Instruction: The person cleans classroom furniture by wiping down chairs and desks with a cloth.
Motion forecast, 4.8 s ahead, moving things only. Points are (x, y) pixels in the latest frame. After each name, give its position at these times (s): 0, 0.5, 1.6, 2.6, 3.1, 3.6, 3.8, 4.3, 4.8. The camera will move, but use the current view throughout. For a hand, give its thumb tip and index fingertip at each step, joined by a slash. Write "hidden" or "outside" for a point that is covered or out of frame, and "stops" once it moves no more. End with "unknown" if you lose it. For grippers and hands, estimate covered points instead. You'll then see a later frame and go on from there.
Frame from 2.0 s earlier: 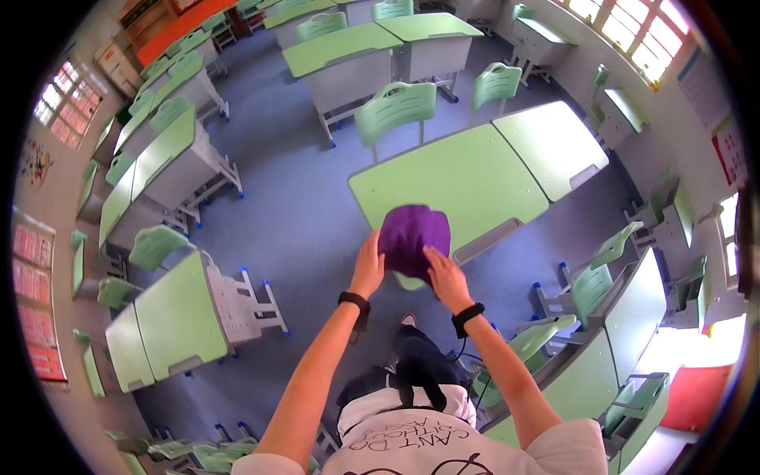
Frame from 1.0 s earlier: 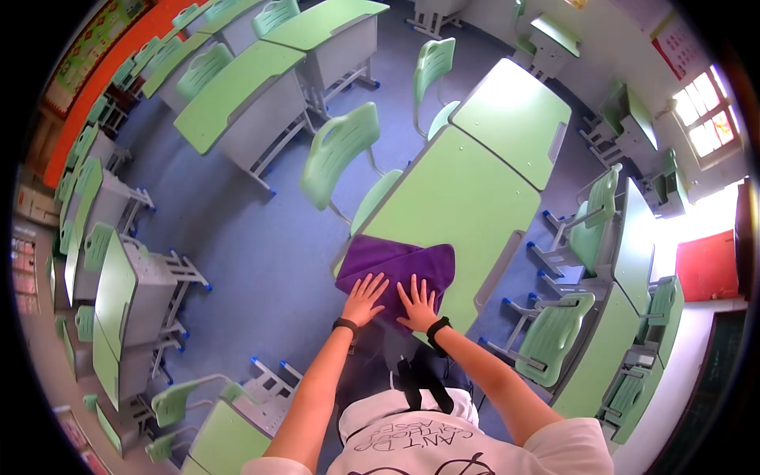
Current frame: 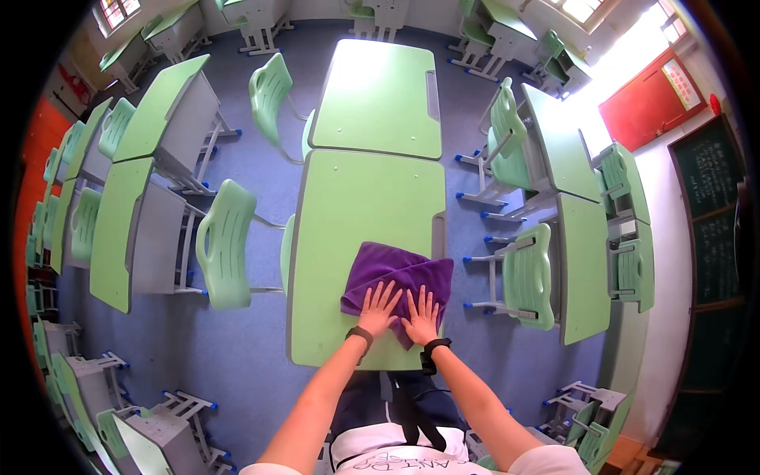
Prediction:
purple cleaning cloth: (398, 285) (406, 216) (403, 185) (324, 231) (326, 292) (394, 319) (401, 313) (415, 244) (417, 217)
left hand: (398, 318)/(401, 290) (406, 247)/(409, 220) (402, 211)/(406, 186) (312, 269)/(306, 243) (311, 334)/(312, 310) (382, 353)/(393, 331) (390, 347)/(403, 324) (415, 282)/(421, 255) unknown
right hand: (403, 320)/(410, 291) (414, 246)/(421, 217) (406, 215)/(416, 191) unknown

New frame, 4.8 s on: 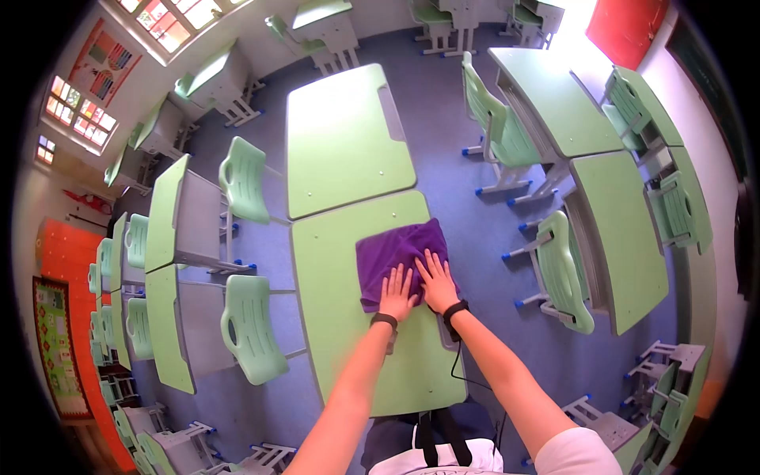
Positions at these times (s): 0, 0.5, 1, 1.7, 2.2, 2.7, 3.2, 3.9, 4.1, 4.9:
purple cleaning cloth: (401, 261) (407, 306) (382, 363) (297, 440) (237, 441) (195, 407) (166, 379) (172, 367) (169, 361) (161, 344)
right hand: (423, 285)/(417, 258) (431, 333)/(424, 311) (404, 383)/(391, 367) (299, 430)/(295, 425) (233, 439)/(227, 430) (193, 398)/(189, 395) (175, 391)/(171, 386) (183, 388)/(172, 370) (176, 380)/(166, 364) (164, 362)/(158, 348)

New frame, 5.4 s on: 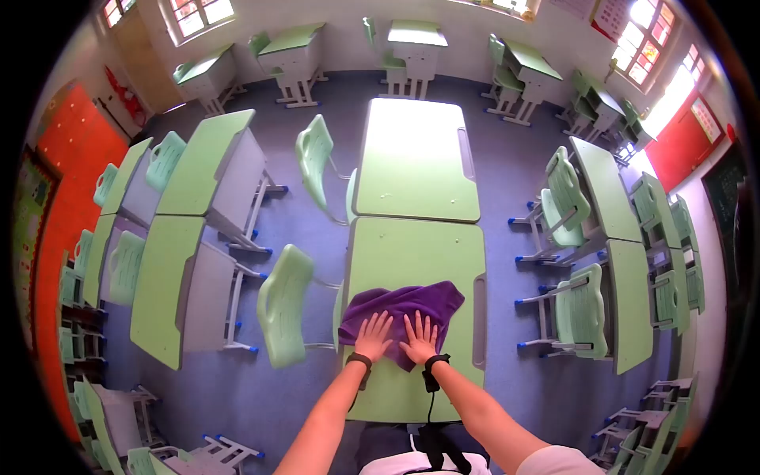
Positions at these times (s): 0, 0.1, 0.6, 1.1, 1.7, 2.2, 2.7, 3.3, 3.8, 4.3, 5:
purple cleaning cloth: (401, 316) (403, 307) (414, 264) (430, 252) (446, 312) (424, 357) (382, 382) (409, 391) (443, 404) (358, 430) (225, 455)
left hand: (391, 341)/(390, 317) (392, 333)/(392, 308) (406, 291)/(405, 265) (421, 276)/(418, 253) (441, 339)/(442, 315) (413, 387)/(415, 365) (378, 414)/(370, 394) (402, 424)/(405, 403) (433, 424)/(436, 413) (347, 440)/(347, 434) (222, 458)/(219, 454)
right hand: (398, 345)/(406, 316) (401, 336)/(410, 307) (413, 292)/(420, 263) (435, 276)/(437, 251) (449, 339)/(459, 314) (424, 389)/(432, 359) (393, 411)/(385, 384) (431, 414)/(419, 401) (461, 431)/(455, 419) (372, 445)/(366, 436) (222, 453)/(219, 447)

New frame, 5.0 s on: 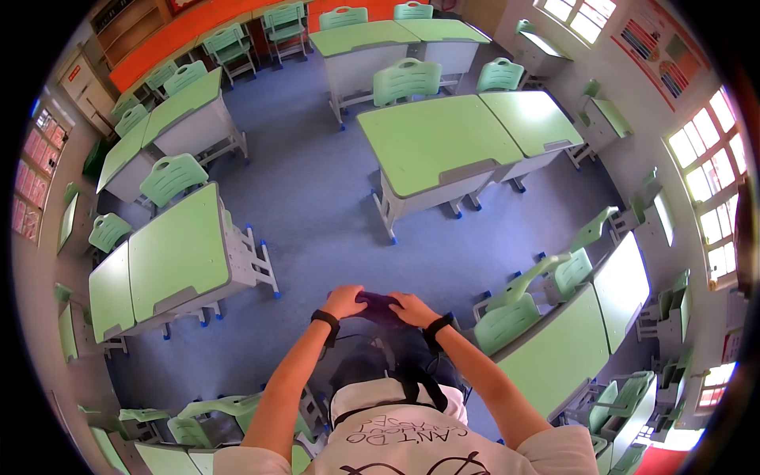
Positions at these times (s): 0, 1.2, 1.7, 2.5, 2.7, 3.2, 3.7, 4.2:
purple cleaning cloth: (379, 308) (414, 166) (390, 128) (432, 138) (455, 147) (491, 137) (475, 123) (464, 117)
left hand: (365, 304)/(361, 297) (395, 186)/(409, 166) (369, 135)/(382, 122) (413, 146)/(430, 137) (438, 156)/(456, 149) unknown
right hand: (390, 306)/(388, 298) (414, 189)/(414, 169) (377, 148)/(384, 128) (423, 152)/(435, 141) (448, 156)/(464, 153) (482, 145)/(499, 139) (467, 130)/(482, 120) (456, 130)/(482, 119)

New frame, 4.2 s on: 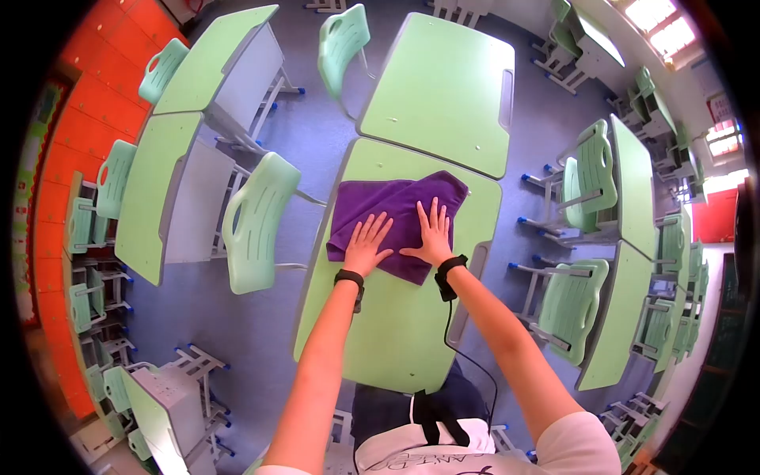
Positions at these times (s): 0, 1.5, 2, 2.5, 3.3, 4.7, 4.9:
purple cleaning cloth: (395, 222) (353, 356) (315, 386) (277, 413) (191, 377) (223, 235) (224, 260)
left hand: (391, 251)/(391, 219) (346, 381)/(355, 369) unknown
right hand: (404, 253)/(422, 201) outside unknown

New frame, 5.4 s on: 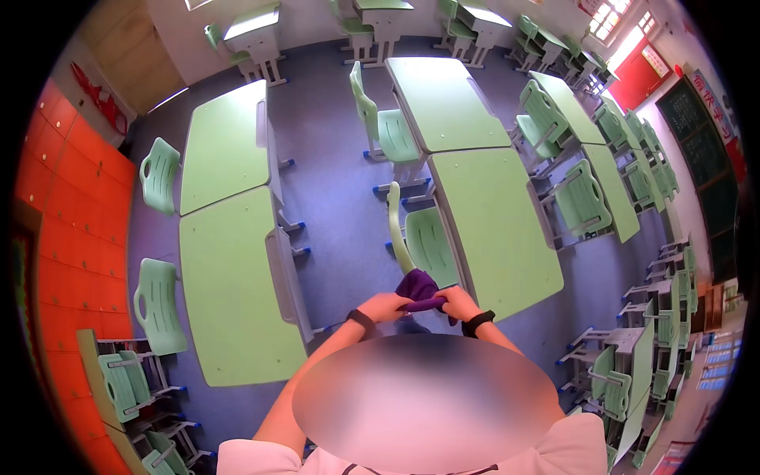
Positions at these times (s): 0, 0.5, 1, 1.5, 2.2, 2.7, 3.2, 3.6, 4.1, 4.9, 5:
purple cleaning cloth: (419, 291) (414, 250) (392, 160) (389, 198) (400, 207) (399, 233) (406, 268) (404, 347) (252, 370) (239, 342) (233, 343)
left hand: (404, 313)/(414, 306) (472, 397)/(491, 396) (523, 205)/(522, 197) (453, 161)/(458, 160) (398, 239)/(383, 212) (406, 259)/(409, 241) (425, 291)/(427, 277) (387, 345)/(391, 334) (263, 390)/(251, 375) (265, 362)/(244, 351) (259, 364)/(238, 353)
right hand: (445, 305)/(434, 299) (434, 234)/(423, 230) (414, 153)/(405, 145) (397, 211)/(388, 200) (412, 230)/(396, 215) (427, 261)/(418, 249) (441, 296)/(432, 286) (410, 339)/(397, 335) (281, 363)/(260, 363) unknown

